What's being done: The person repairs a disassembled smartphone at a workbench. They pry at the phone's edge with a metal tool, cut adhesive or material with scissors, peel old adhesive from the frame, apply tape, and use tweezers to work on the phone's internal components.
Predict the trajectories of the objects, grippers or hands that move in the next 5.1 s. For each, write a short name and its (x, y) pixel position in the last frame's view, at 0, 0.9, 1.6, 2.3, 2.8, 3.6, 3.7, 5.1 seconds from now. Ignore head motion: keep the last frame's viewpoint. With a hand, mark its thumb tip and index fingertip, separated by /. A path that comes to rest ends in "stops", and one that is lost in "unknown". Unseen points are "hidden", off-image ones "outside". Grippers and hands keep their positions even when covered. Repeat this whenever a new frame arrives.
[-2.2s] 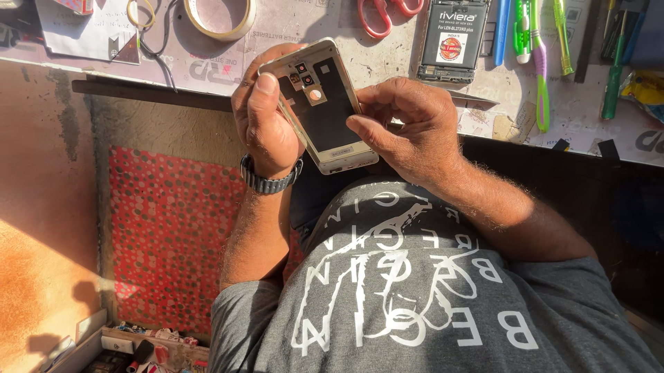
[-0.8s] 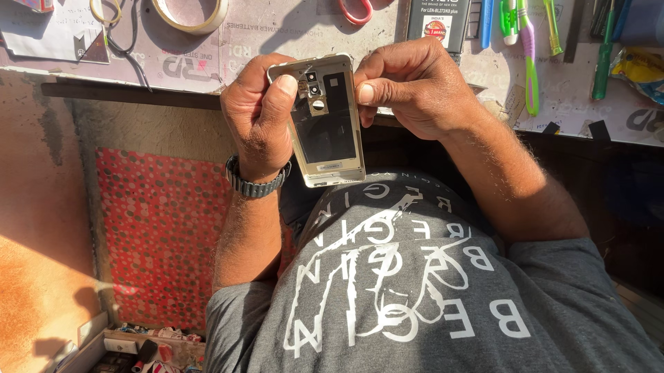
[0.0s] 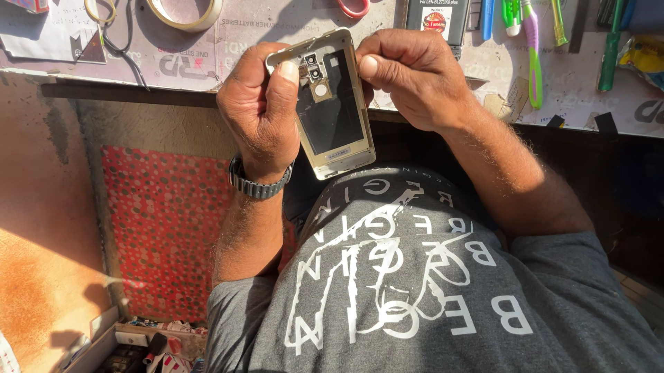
gold phone back cover: (326, 105) (372, 136) (368, 141) (317, 83) (303, 38) (254, 21) (250, 16) (252, 32)
metal tweezers: (474, 80) (474, 80) (474, 80) (413, 75) (374, 78) (282, 20) (269, 7) (236, 50)
left hand: (286, 65)/(294, 59) (369, 103)/(373, 48) (346, 88)/(367, 49) (310, 74)/(309, 56) (279, 41)/(277, 24) (241, 43)/(236, 14) (237, 39)/(234, 11) (249, 52)/(239, 33)
right hand: (371, 67)/(354, 75) (389, 96)/(361, 105) (378, 108)/(361, 114) (434, 86)/(431, 75) (390, 76)/(383, 69) (295, 54)/(307, 40) (289, 45)/(299, 31) (264, 53)/(270, 44)

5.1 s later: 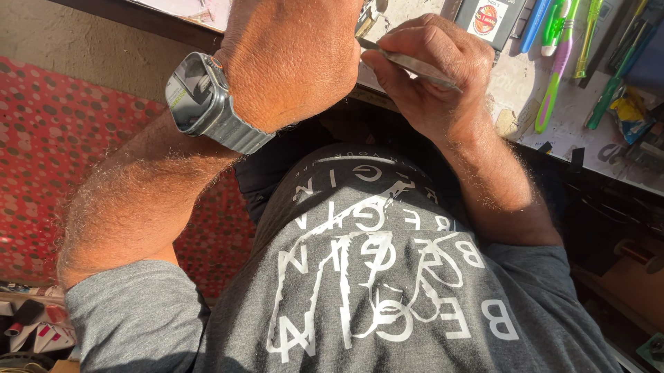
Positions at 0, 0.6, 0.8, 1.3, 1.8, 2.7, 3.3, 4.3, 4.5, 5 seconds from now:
gold phone back cover: (366, 18) (373, 25) (375, 29) (373, 21) (376, 17) (384, 22) (392, 16) (387, 19) (391, 17) (378, 46)
metal tweezers: (411, 64) (431, 69) (432, 78) (442, 63) (448, 59) (465, 69) (468, 59) (457, 81) (459, 78) outside
left hand: (351, 39)/(350, 13) (344, 34)/(351, 7) (346, 34)/(357, 6) (337, 30)/outside (350, 23)/outside (348, 22)/outside (364, 19)/outside (351, 21)/outside (358, 21)/outside (371, 12)/outside
right hand: (374, 47)/(393, 43) (383, 55)/(402, 49) (382, 60)/(403, 54) (386, 50)/(408, 46) (391, 49)/(407, 46) (396, 56)/(418, 50) (395, 49)/(418, 44) (397, 62)/(419, 57) (396, 59)/(420, 51) (548, 129)/(622, 102)

